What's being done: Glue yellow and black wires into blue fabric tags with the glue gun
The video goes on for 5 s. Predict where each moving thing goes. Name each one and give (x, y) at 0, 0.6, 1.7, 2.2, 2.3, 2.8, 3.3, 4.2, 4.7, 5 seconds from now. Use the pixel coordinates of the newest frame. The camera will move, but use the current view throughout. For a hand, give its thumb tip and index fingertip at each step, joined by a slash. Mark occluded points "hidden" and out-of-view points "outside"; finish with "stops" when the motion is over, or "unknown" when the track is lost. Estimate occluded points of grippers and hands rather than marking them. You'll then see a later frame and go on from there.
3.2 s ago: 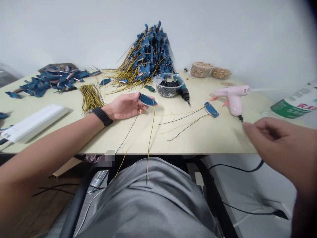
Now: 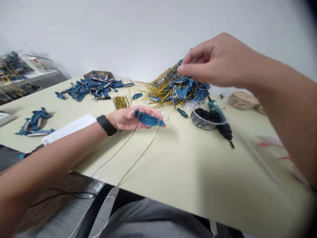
blue fabric tag with two wire pairs: (149, 120) (186, 128) (266, 148) (259, 160) (261, 162) (259, 161) (259, 160) (259, 160) (264, 162) (267, 166)
left hand: (143, 107)/(164, 116) (194, 125)/(183, 121) (176, 95)/(168, 97) (235, 167)/(227, 153) (247, 173)/(236, 151) (266, 172)/(247, 146) (257, 171)/(254, 146) (258, 172)/(256, 146) (268, 177)/(261, 146) (243, 136)/(236, 121)
right hand: (179, 73)/(182, 77) (192, 135)/(191, 136) (257, 145)/(268, 152) (259, 156)/(277, 169) (270, 157)/(289, 172) (277, 164)/(274, 170) (287, 181)/(265, 171) (286, 184)/(266, 168) (305, 184)/(285, 169) (298, 157)/(279, 147)

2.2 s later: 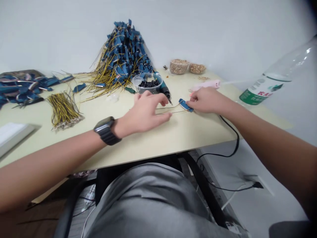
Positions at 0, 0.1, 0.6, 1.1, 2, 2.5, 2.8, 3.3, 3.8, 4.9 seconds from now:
left hand: (168, 115)/(165, 108) (180, 117)/(174, 106) (195, 112)/(183, 100) (190, 114)/(187, 98) (191, 114)/(188, 97) (197, 115)/(191, 96) (169, 91)/(165, 81) (79, 75)/(55, 91) (81, 111)/(83, 109) (5, 37)/(37, 60)
right hand: (190, 104)/(197, 107) (194, 101)/(201, 105) (199, 104)/(198, 109) (204, 112)/(195, 112) (204, 114)/(195, 110) (210, 108)/(201, 105) (198, 92)/(188, 89) (139, 96)/(132, 98) (139, 99)/(133, 103) (137, 104)/(134, 106)

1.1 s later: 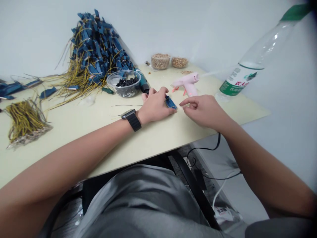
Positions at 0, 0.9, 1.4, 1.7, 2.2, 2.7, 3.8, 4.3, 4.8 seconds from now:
yellow and black wire pair: hidden hidden hidden hidden hidden hidden outside (29, 75) (98, 122)
left hand: (174, 111)/(169, 94) (174, 111)/(170, 94) (180, 112)/(173, 92) (146, 88)/(142, 78) (31, 79)/(4, 100) (50, 120)/(55, 117) outside outside/(1, 63) (58, 95)/(46, 98)
right hand: (186, 108)/(178, 109) (186, 110)/(178, 106) (191, 104)/(182, 101) (175, 87)/(165, 85) (114, 96)/(104, 101) (115, 100)/(108, 105) (112, 106)/(108, 109) (108, 110)/(101, 108) (107, 110)/(99, 105)

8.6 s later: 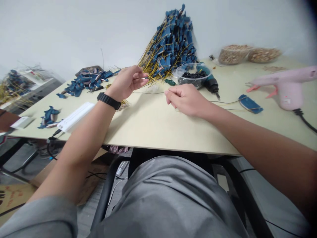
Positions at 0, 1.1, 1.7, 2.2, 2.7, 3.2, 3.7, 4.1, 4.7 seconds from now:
yellow and black wire pair: (148, 93) (159, 71) (158, 89) (151, 116) (147, 126) (146, 125) (145, 124) (145, 122) (144, 116)
left hand: (144, 67)/(139, 70) (150, 77)/(146, 82) (158, 93)/(148, 99) (165, 107)/(158, 107) (170, 103)/(164, 107) (169, 106)/(165, 106) (172, 106)/(164, 108) (166, 106)/(164, 105) (161, 109)/(159, 106)
right hand: (163, 93)/(170, 104) (169, 78)/(177, 94) (179, 73)/(185, 70) (168, 93)/(175, 94) (167, 97)/(170, 97) (165, 101)/(171, 99) (165, 100)/(170, 100) (169, 98)/(170, 100) (172, 98)/(174, 99)

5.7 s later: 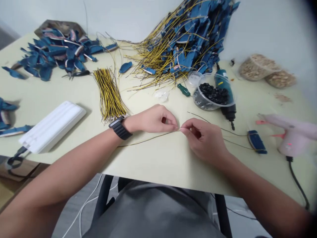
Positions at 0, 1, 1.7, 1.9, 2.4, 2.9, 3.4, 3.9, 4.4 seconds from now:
yellow and black wire pair: (151, 138) (150, 137) (161, 132) (173, 123) (163, 126) (159, 131) (154, 138) (153, 143) (142, 120)
plain blue fabric tag: (125, 67) (125, 67) (125, 67) (125, 67) (125, 67) (123, 60) (181, 122) (183, 131) (183, 131)
left hand: (178, 133)/(174, 137) (173, 126)/(170, 130) (164, 135)/(162, 131) (163, 137)/(158, 131) (128, 63)/(128, 62) (129, 68)/(119, 63) (175, 126)/(174, 119) (203, 133)/(183, 127) (179, 116)/(171, 116)
right hand: (182, 128)/(184, 133) (178, 119)/(181, 124) (197, 104)/(200, 109) (210, 97)/(214, 102) (202, 104)/(206, 108) (194, 106)/(199, 112) (192, 108)/(197, 114) (187, 110)/(191, 116) (184, 113)/(183, 116)

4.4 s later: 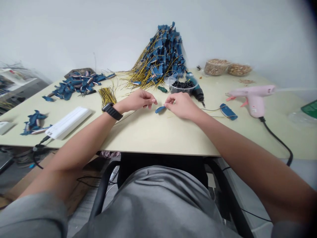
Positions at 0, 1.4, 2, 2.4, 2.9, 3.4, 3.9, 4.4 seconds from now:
yellow and black wire pair: (132, 113) (138, 118) (140, 117) (155, 107) stops
left hand: (158, 104)/(154, 106) (163, 107)/(160, 110) (163, 108)/(159, 105) (167, 118)/(163, 101) (168, 119)/(162, 106) stops

